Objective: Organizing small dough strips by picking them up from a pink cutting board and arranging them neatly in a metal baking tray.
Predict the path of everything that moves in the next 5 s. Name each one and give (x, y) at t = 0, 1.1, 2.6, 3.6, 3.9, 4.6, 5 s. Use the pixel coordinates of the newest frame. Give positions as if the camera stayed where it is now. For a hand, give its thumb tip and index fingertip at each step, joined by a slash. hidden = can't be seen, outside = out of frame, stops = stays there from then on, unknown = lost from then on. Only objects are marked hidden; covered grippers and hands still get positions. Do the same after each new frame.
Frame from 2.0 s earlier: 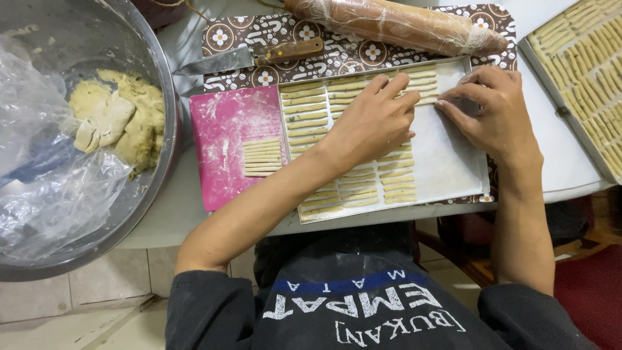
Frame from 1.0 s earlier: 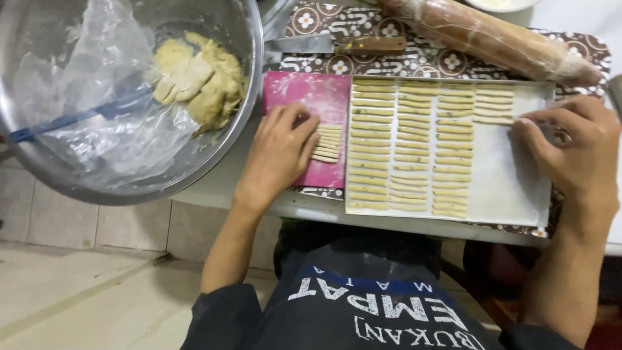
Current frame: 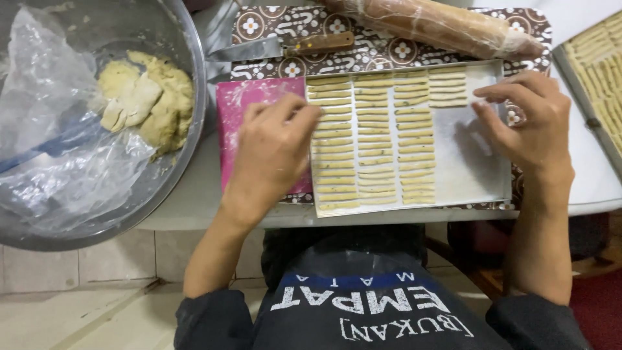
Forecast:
left hand: (311, 124)/(320, 116) (434, 140)/(428, 131) (433, 144)/(419, 129) (432, 135)/(423, 124) (434, 124)/(437, 106) (281, 149)/(280, 131) (285, 147)/(282, 141)
right hand: (476, 101)/(482, 95) (465, 121)/(471, 107) (462, 117)/(471, 108) (463, 117)/(473, 107) (465, 115)/(474, 107) (471, 110)/(478, 105) (475, 104)/(480, 105)

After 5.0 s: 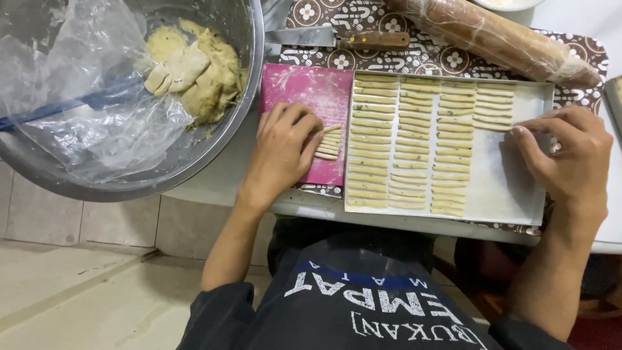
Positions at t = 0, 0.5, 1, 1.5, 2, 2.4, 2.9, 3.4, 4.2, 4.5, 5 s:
pale dough strip: (330, 128) (329, 116) (417, 123) (505, 131) (499, 130) (499, 138) (497, 134) stops
left hand: (323, 136)/(321, 128) (326, 121)/(332, 105) (387, 131)/(392, 115) (505, 137)/(509, 132) (488, 138)/(502, 128) (479, 167)/(470, 152) (476, 164)/(469, 144) (476, 166)/(458, 144) (475, 162)/(463, 143) stops
right hand: (518, 123)/(524, 125) (518, 123)/(524, 123) (490, 155)/(493, 132) (504, 154)/(513, 133) (511, 145)/(514, 132) (507, 148)/(515, 133) (506, 142)/(509, 134) (511, 135)/(517, 127) stops

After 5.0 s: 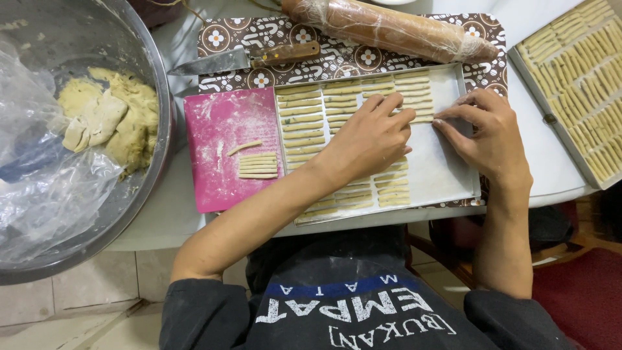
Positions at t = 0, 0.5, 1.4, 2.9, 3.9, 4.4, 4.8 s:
pale dough strip: (245, 146) (245, 146) (254, 145) (249, 127) (430, 122) (441, 130) (432, 131)
left hand: (408, 149)/(395, 135) (409, 149)/(398, 135) (246, 158)/(243, 149) (249, 130)/(251, 124) (424, 137)/(428, 132) (446, 126)/(453, 123) (407, 122)/(422, 116)
right hand: (434, 120)/(439, 114) (435, 120)/(440, 114) (448, 119)/(447, 116) (407, 129)/(410, 123) (437, 146)/(427, 112) (440, 142)/(440, 128) (446, 140)/(447, 132)

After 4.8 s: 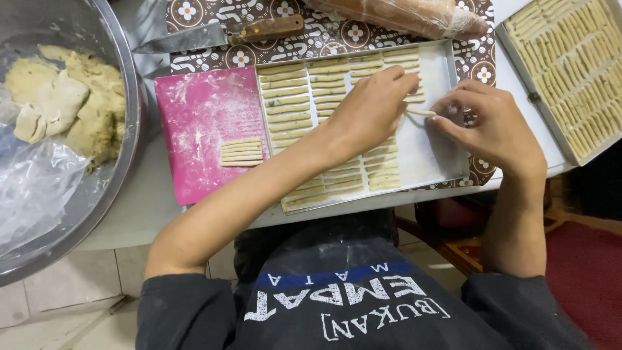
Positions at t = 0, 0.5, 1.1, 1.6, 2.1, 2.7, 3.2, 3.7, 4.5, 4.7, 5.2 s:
pale dough strip: (241, 141) (241, 141) (241, 141) (241, 141) (241, 141) (241, 141) (241, 141) (247, 141) (441, 117) (429, 121) (420, 122)
left hand: (395, 102)/(410, 96) (401, 120)/(388, 126) (398, 120)/(381, 128) (399, 119)/(381, 126) (397, 116)/(380, 124) (333, 116)/(335, 99) (236, 161)/(230, 145) (233, 148)/(235, 132) (433, 109)/(439, 104) (399, 117)/(412, 118) (400, 130)/(392, 137)
right hand: (434, 121)/(435, 112) (431, 120)/(433, 111) (429, 113)/(433, 105) (426, 110)/(432, 102) (427, 111)/(429, 104) (456, 104)/(463, 93) (430, 106)/(435, 98) (428, 113)/(431, 105) (424, 126)/(424, 112) (432, 128)/(428, 117) (439, 124)/(440, 114)

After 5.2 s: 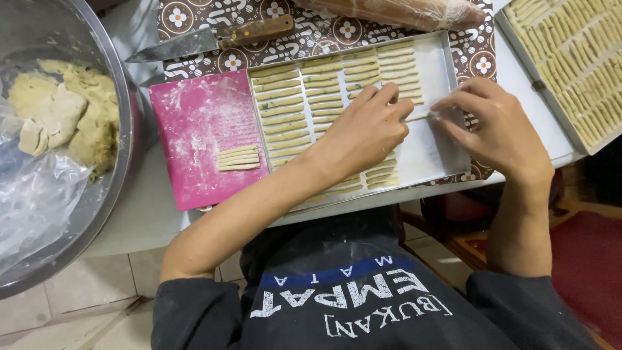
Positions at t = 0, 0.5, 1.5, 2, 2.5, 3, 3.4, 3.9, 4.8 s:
pale dough strip: (237, 149) (237, 149) (237, 149) (237, 149) (237, 149) (237, 149) (237, 149) (237, 149) (250, 143)
left hand: (395, 127)/(388, 134) (391, 124)/(380, 130) (396, 128)/(379, 130) (392, 124)/(376, 130) (380, 102)/(388, 115) (392, 118)/(375, 128) (395, 125)/(382, 131) (238, 176)/(224, 152) (248, 152)/(251, 139)
right hand: (436, 119)/(436, 108) (424, 115)/(429, 106) (424, 111)/(431, 102) (423, 112)/(431, 102) (423, 113)/(430, 103) (422, 111)/(430, 102) (437, 108)/(444, 98) (436, 102)/(440, 97) (430, 114)/(434, 108)

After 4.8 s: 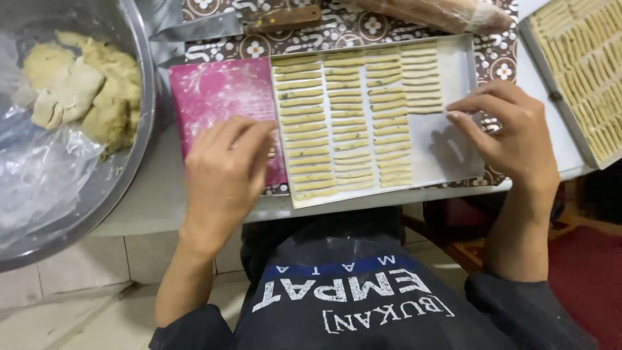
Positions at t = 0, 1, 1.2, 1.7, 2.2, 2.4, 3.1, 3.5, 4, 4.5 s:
pale dough strip: (271, 130) (429, 123) (435, 122) (432, 119) (432, 116) (432, 115) (425, 118) (425, 118) (425, 118) hidden
pale dough strip: (256, 143) (256, 143) (256, 143) (256, 143) (256, 143) (256, 143) (256, 143) (256, 143) (255, 146) (372, 133)
left hand: (268, 139)/(273, 126) (413, 136)/(408, 138) (413, 147)/(405, 139) (408, 136)/(397, 140) (411, 132)/(400, 134) (411, 134)/(399, 134) (292, 137)/(291, 111) (247, 159)/(248, 145) (251, 152)/(252, 138) (376, 144)/(390, 120)
right hand: (449, 116)/(454, 110) (440, 129)/(439, 115) (447, 130)/(453, 115) (445, 122)/(450, 116) (443, 121)/(449, 115) (443, 121)/(449, 114) (478, 110)/(486, 103) (463, 106)/(467, 104) (463, 109)/(468, 105) (419, 159)/(414, 122)

